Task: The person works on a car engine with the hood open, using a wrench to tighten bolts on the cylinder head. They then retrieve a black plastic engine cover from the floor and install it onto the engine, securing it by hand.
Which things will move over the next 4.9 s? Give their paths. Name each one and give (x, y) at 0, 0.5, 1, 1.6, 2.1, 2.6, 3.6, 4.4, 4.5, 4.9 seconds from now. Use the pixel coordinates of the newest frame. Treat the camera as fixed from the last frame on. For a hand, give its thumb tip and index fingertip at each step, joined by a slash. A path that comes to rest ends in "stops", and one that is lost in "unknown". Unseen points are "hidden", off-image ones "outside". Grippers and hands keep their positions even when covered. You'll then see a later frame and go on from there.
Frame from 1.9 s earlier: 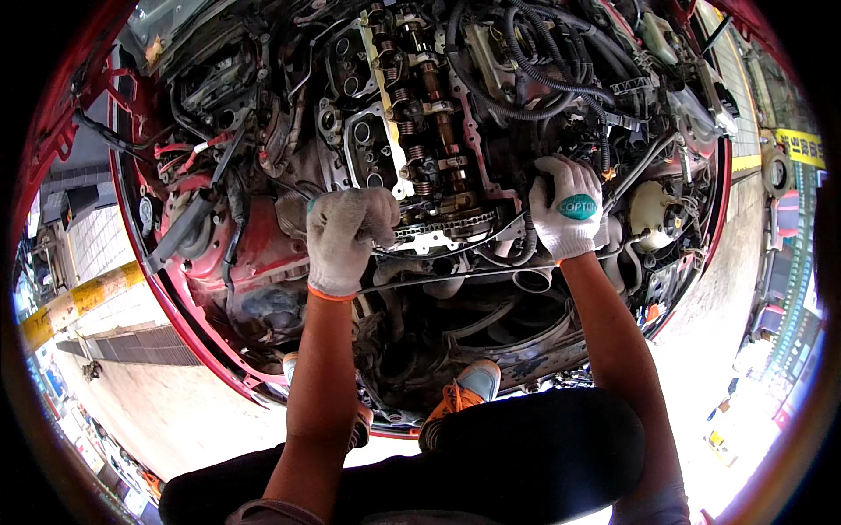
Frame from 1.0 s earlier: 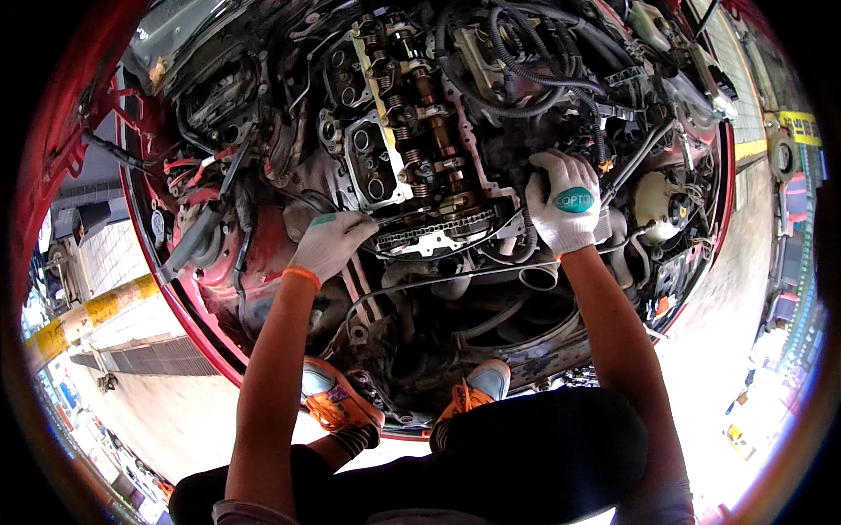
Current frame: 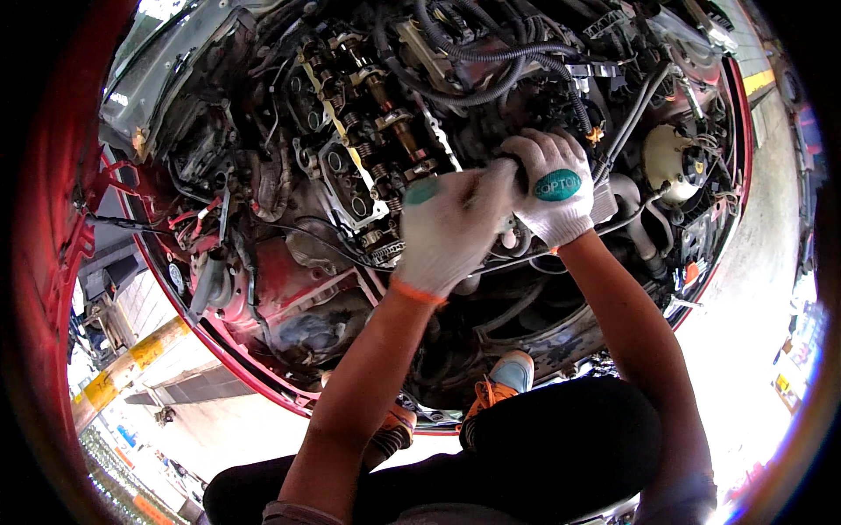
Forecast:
silver open-end wrench: hidden hidden hidden (340, 300) (330, 278) (352, 248) (360, 240) (370, 227) (371, 227) hidden
left hand: (498, 171)/(495, 200) (525, 124)/(513, 146) (505, 156)/(504, 177) (255, 223)/(280, 234) (231, 266)/(251, 280) (269, 248)/(286, 259) (274, 244)/(290, 245) (295, 204)/(306, 196) (304, 192)/(317, 186) (372, 148)/(383, 139)

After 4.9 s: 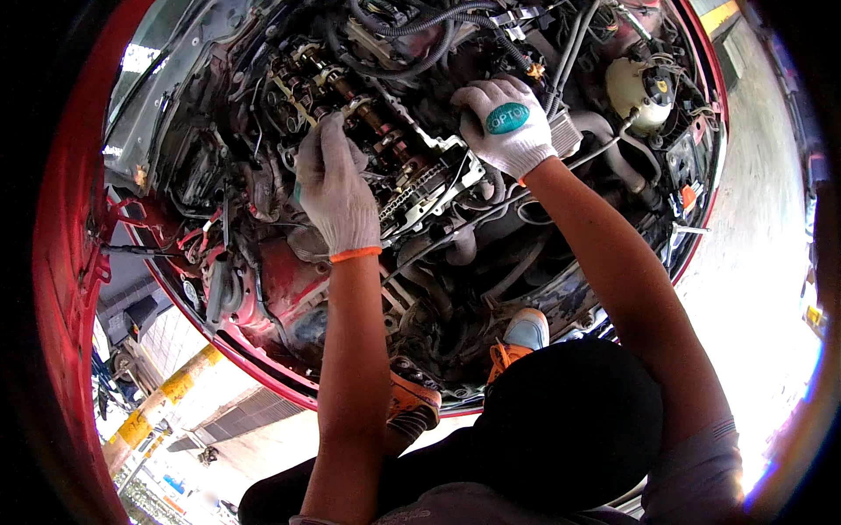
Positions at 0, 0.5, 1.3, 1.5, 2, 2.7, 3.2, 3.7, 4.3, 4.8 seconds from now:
silver open-end wrench: hidden hidden (332, 167) (334, 170) (382, 158) hidden hidden (345, 197) (344, 222) (353, 228)
left hand: (330, 124)/(341, 118) (396, 99)/(410, 94) (273, 118)/(304, 78) (285, 113)/(302, 84) (376, 64)/(381, 58) (401, 86)/(408, 80) (414, 75)/(422, 67) (279, 181)/(292, 155) (289, 224)/(287, 210) (304, 236)/(308, 240)

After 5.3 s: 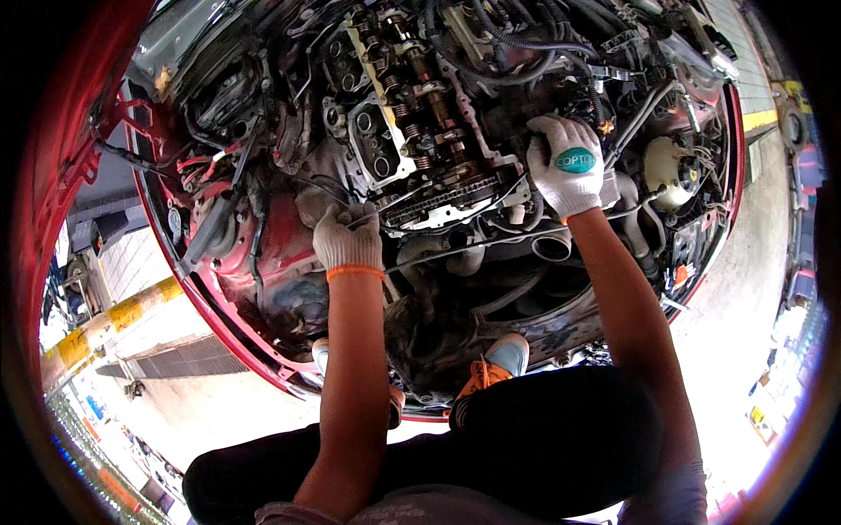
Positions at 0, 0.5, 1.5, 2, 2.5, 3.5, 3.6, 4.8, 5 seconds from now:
silver open-end wrench: (388, 206) (408, 196) hidden hidden hidden hidden hidden hidden hidden
left hand: (334, 205)/(334, 212) (385, 190)/(382, 177) (451, 138)/(451, 145) (449, 142)/(460, 141) (458, 146)/(458, 150) (391, 151)/(403, 149) (392, 150)/(404, 148) (427, 129)/(439, 131) (416, 122)/(429, 134)

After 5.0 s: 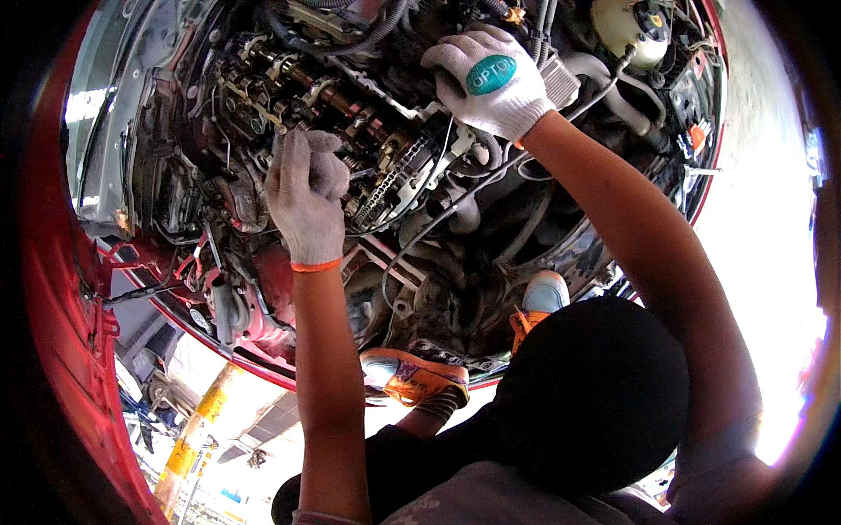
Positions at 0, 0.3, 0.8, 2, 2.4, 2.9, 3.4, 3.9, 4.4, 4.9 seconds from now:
silver open-end wrench: hidden hidden (331, 221) hidden hidden hidden hidden (289, 301) (332, 270) (698, 210)
left hand: (305, 142)/(326, 142) (290, 174)/(314, 165) (271, 234)/(275, 231) (266, 153)/(277, 157) (273, 130)/(269, 128) (285, 102)/(264, 110) (270, 85)/(262, 115) (260, 195)/(277, 201) (245, 188)/(269, 148) (253, 241)/(256, 224)
right hand: (446, 78)/(435, 55) (445, 78)/(435, 57) (449, 74)/(439, 55) (458, 76)/(444, 57) (461, 78)/(446, 58) (458, 80)/(444, 60) (458, 81)/(446, 62) (449, 78)/(437, 59) (381, 296)/(360, 273) (689, 226)/(684, 225)

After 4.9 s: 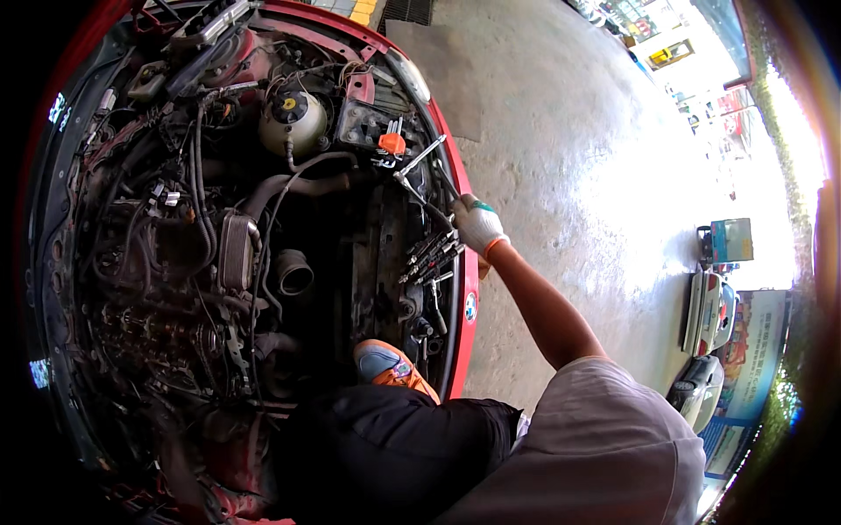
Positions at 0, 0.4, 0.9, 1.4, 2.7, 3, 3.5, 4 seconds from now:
ratchet wrench with extension bar: (409, 168) (410, 169) (405, 168) (412, 160) (96, 371) (88, 361) (91, 348) (93, 353)
left hand: (175, 436)/(176, 428) (220, 492)/(223, 481) (270, 496)/(262, 485) (247, 475)/(238, 463) (72, 380)/(84, 374) (56, 384)/(57, 371) (62, 367)/(64, 357) (66, 371)/(63, 357)
right hand: (450, 205)/(453, 206) (434, 180)/(438, 179) (425, 195)/(433, 190) (442, 195)/(441, 196) (63, 352)/(63, 355) (66, 348)/(59, 340) (69, 337)/(59, 324) (69, 353)/(60, 325)

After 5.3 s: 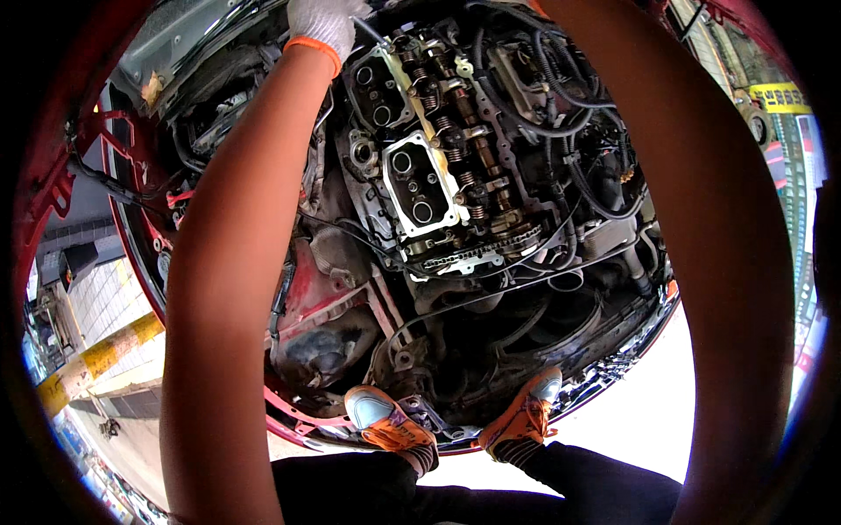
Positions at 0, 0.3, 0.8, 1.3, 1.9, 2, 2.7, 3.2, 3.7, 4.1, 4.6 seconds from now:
ratchet wrench with extension bar: (363, 25) (383, 53) (377, 43) (375, 57) (380, 69) (382, 73) (377, 55) (397, 88) (398, 111) (410, 112) (396, 107)
left hand: outside outside (343, 10)/(360, 5) (337, 9)/(355, 5) (335, 11)/(357, 19) (336, 9)/(361, 17) (348, 25)/(366, 15) (380, 65)/(387, 57) (394, 102)/(386, 76) (410, 106)/(403, 81) (387, 94)/(395, 81)
right hand: outside outside (451, 8)/outside (439, 10)/outside (430, 20)/outside (430, 20)/outside (462, 36)/(474, 2) (485, 65)/(490, 22) (505, 113)/(505, 63) (505, 162)/(493, 78) (486, 114)/(499, 69)

